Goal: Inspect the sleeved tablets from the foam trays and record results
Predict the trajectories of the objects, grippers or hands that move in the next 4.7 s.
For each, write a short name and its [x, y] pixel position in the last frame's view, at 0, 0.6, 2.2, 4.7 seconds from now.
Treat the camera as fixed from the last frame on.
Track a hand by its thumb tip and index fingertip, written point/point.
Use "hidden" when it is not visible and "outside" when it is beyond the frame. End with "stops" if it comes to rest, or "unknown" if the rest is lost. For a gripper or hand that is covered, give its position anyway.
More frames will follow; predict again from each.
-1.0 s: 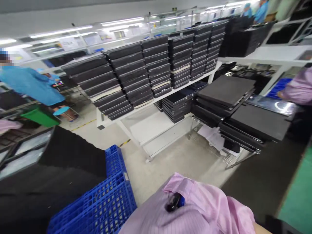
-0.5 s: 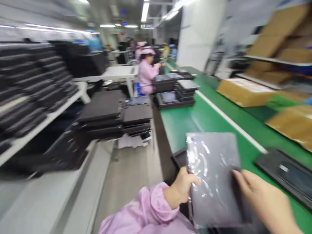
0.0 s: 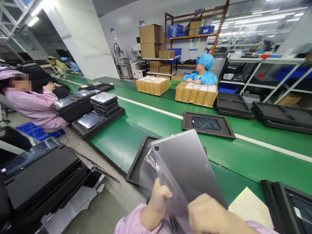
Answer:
grey tablet: [188, 179] [148, 172] [155, 148] [154, 162]
grey tablet: hidden [184, 178] [172, 155] hidden
clear plastic sleeve: [166, 189] [148, 173] [154, 152] [154, 162]
left hand: [169, 195]/[170, 181] [146, 169]/[145, 167] [146, 156]/[147, 151] [148, 158]/[145, 158]

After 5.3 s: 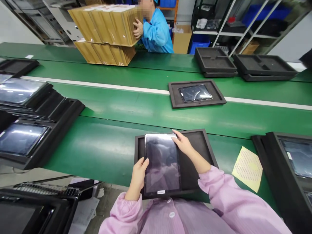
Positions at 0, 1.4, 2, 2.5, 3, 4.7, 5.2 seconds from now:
grey tablet: [162, 164] [175, 156] [183, 168] [221, 180] [212, 205] [208, 170] [234, 213]
clear plastic sleeve: [162, 164] [175, 160] [183, 168] [221, 182] [212, 205] [208, 181] [229, 211]
left hand: [151, 158]/[151, 160] [167, 156]/[162, 159] [176, 162]/[172, 158] [187, 184]/[178, 169] [190, 160]/[192, 155] [190, 159]/[184, 153] outside
right hand: [173, 138]/[171, 132] [182, 159]/[184, 162] [195, 155]/[195, 147] [265, 192]/[239, 179] [263, 179]/[227, 128] [221, 152]/[211, 137] [215, 161]/[206, 166]

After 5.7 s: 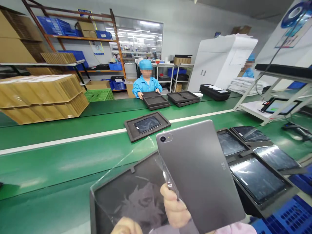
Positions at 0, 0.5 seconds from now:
grey tablet: [166, 189] [169, 179]
left hand: [173, 197]/[176, 217] [130, 195]/[146, 180]

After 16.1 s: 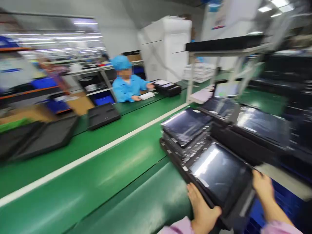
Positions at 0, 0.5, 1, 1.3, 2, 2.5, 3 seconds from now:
left hand: [219, 214]/[193, 187] outside unknown

